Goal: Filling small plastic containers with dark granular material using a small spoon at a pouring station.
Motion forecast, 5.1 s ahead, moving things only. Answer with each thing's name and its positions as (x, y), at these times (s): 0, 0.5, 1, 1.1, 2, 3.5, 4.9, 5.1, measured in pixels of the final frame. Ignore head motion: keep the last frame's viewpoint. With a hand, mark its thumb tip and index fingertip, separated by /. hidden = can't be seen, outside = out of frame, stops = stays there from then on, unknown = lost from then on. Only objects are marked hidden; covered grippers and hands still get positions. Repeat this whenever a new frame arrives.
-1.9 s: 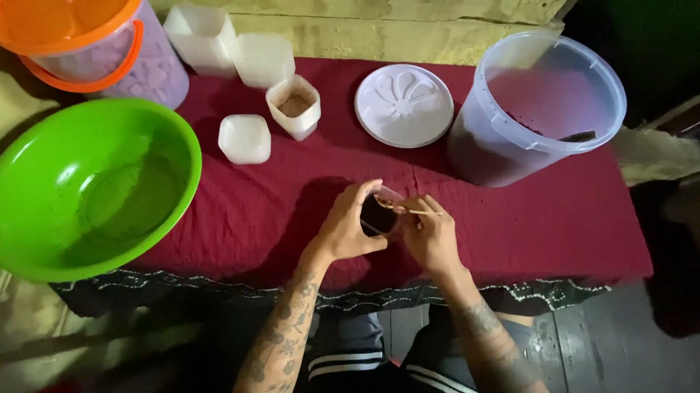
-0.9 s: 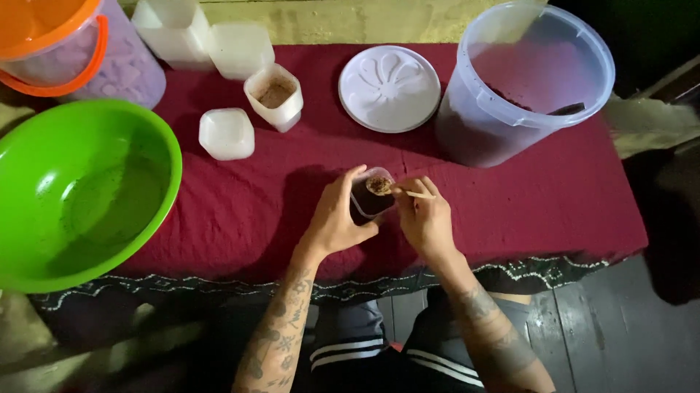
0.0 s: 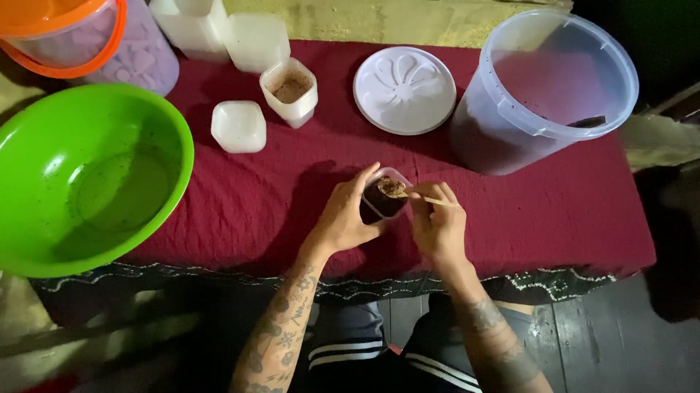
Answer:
small clear plastic container of dark granules: (384, 196) (385, 201) (385, 198) (384, 198) (383, 200) (385, 200) (528, 152) (515, 194)
small wooden spoon: (413, 195) (403, 206) (404, 205) (402, 206) (410, 197) (424, 198) (576, 127) (572, 166)
large translucent plastic bucket: (544, 93) (544, 93) (544, 93) (544, 93) (544, 93) (544, 93) (569, 95) (577, 111)
left hand: (381, 225)/(382, 162) (386, 228)/(376, 158) (383, 230)/(375, 158) (389, 227)/(377, 158) (389, 227)/(374, 164) (395, 234)/(380, 170) (539, 194)/(536, 125) (518, 242)/(524, 167)
right hand: (413, 192)/(410, 193) (399, 207)/(397, 208) (403, 204)/(401, 206) (402, 205)/(401, 207) (408, 196)/(408, 196) (437, 192)/(429, 201) (567, 128)/(568, 121) (570, 166)/(573, 165)

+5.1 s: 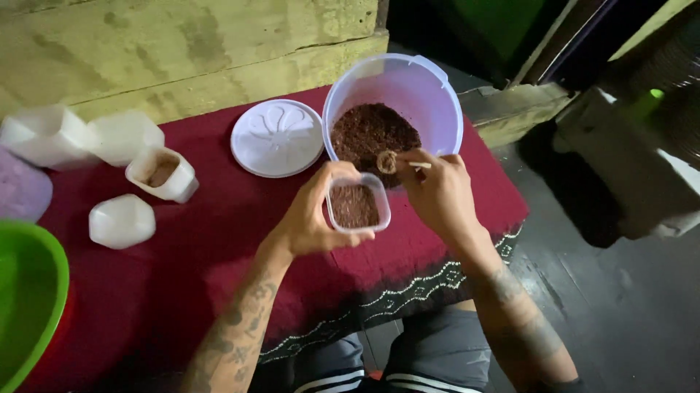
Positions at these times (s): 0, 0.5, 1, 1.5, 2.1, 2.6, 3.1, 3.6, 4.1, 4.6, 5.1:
small clear plastic container of dark granules: (357, 204) (352, 235) (355, 229) (344, 220) (341, 220) (346, 216) (345, 166) (350, 165) (299, 233) (285, 235) (282, 234)
small wooden spoon: (404, 164) (381, 113) (380, 120) (376, 121) (373, 124) (373, 121) (416, 95) (406, 124) (328, 218) (310, 230) (310, 231)
large translucent plastic bucket: (393, 120) (391, 142) (395, 139) (385, 132) (381, 132) (382, 126) (372, 107) (362, 98) (360, 105) stops
left hand: (372, 243)/(357, 179) (362, 272)/(354, 207) (368, 266)/(356, 205) (357, 257)/(341, 199) (355, 256)/(338, 198) (361, 251)/(343, 197) (360, 195)/(339, 146) (369, 193)/(346, 137) (315, 256)/(299, 210) (292, 254)/(269, 213) (296, 256)/(267, 207)
right hand: (401, 164)/(404, 163) (377, 121)/(366, 117) (376, 120)/(369, 119) (370, 116)/(367, 119) (363, 119)/(363, 122) (365, 113)/(360, 120) (431, 81)/(413, 90) (419, 112)/(405, 115) (330, 220)/(321, 218) (313, 224)/(309, 227) (314, 223)/(308, 229)

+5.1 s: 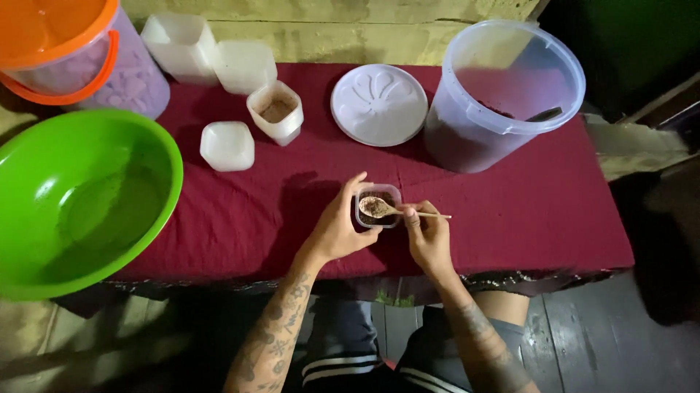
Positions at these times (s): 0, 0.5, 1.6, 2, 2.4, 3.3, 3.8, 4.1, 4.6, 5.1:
right hand: (408, 205)/(399, 209) (408, 203)/(402, 211) (408, 203)/(405, 201) (403, 202)/(396, 201) (408, 208)/(398, 206) (391, 207)/(393, 205) (391, 210)/(391, 207) (395, 207)/(391, 206) (401, 211)/(396, 211) (399, 211)/(389, 210)

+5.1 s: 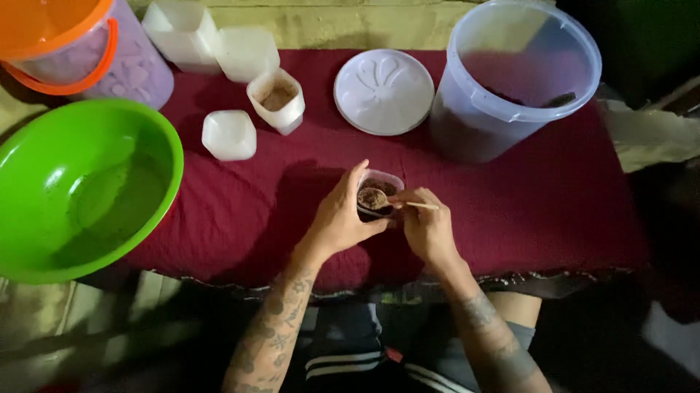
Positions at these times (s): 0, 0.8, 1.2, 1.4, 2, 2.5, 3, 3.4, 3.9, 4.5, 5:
small wooden spoon: (395, 202) (396, 196) (396, 202) (399, 203) (403, 196) (404, 199) (420, 184) (397, 202) (402, 185) (409, 188) (410, 182)
left hand: (386, 228)/(369, 162) (384, 225)/(373, 162) (386, 226)/(377, 166) (376, 223)/(382, 163) (386, 221)/(385, 155) (382, 217)/(373, 162) (379, 224)/(359, 162) (389, 219)/(363, 164) (381, 223)/(363, 165) (381, 217)/(362, 160) (378, 217)/(360, 167)
right hand: (402, 202)/(391, 201) (400, 191)/(397, 193) (406, 201)/(394, 204) (399, 205)/(394, 202) (401, 195)/(395, 198) (403, 198)/(395, 201) (428, 182)/(425, 194) (399, 201)/(395, 201) (397, 180)/(403, 189) (403, 188)/(408, 191) (405, 179)/(413, 192)

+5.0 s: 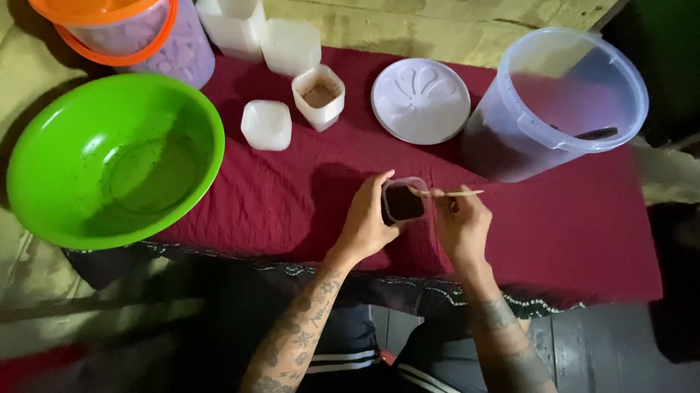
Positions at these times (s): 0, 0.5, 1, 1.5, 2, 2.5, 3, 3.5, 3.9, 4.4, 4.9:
small wooden spoon: (440, 193) (457, 201) (427, 208) (426, 205) (420, 201) (427, 213) (419, 215) (424, 205) (413, 209) stops
left hand: (402, 223)/(393, 173) (403, 226)/(394, 172) (406, 229)/(394, 175) (401, 231)/(393, 174) (403, 229)/(393, 177) (403, 251)/(389, 168) (399, 239)/(387, 178) (401, 234)/(389, 178) (400, 232)/(391, 176) (385, 229)/(384, 175) (383, 226)/(385, 174)
right hand: (435, 190)/(441, 203) (471, 192)/(464, 207) (426, 209)/(418, 211) (422, 206)/(420, 211) (416, 200)/(414, 202) (432, 212)/(427, 212) (421, 212)/(414, 210) (430, 201)/(422, 203) (418, 204)/(410, 206) (412, 210)/(409, 213) (415, 211)/(409, 213)

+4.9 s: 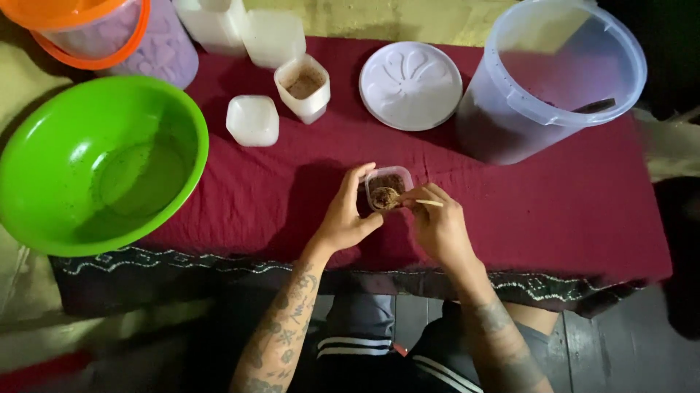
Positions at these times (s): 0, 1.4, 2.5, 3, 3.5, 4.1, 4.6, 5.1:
small clear plastic container of dark granules: (387, 190) (389, 196) (389, 195) (388, 195) (389, 195) (414, 191) (494, 148) (531, 175)
small wooden spoon: (404, 200) (415, 198) (412, 203) (407, 202) (417, 193) (601, 112) (581, 133) (587, 158)
large translucent plastic bucket: (551, 81) (551, 81) (551, 81) (551, 81) (551, 81) (551, 81) (583, 86) (583, 94)
left hand: (376, 218)/(375, 165) (396, 225)/(366, 160) (404, 226)/(366, 160) (400, 217)/(370, 161) (404, 224)/(373, 165) (429, 222)/(395, 156) (532, 182)/(518, 127) (548, 214)/(532, 147)
right hand: (408, 200)/(402, 203) (420, 192)/(413, 199) (414, 199)/(407, 203) (408, 199)/(400, 203) (427, 183)/(410, 190) (639, 106)/(591, 127) (579, 127)/(574, 137) (573, 146)/(572, 162)

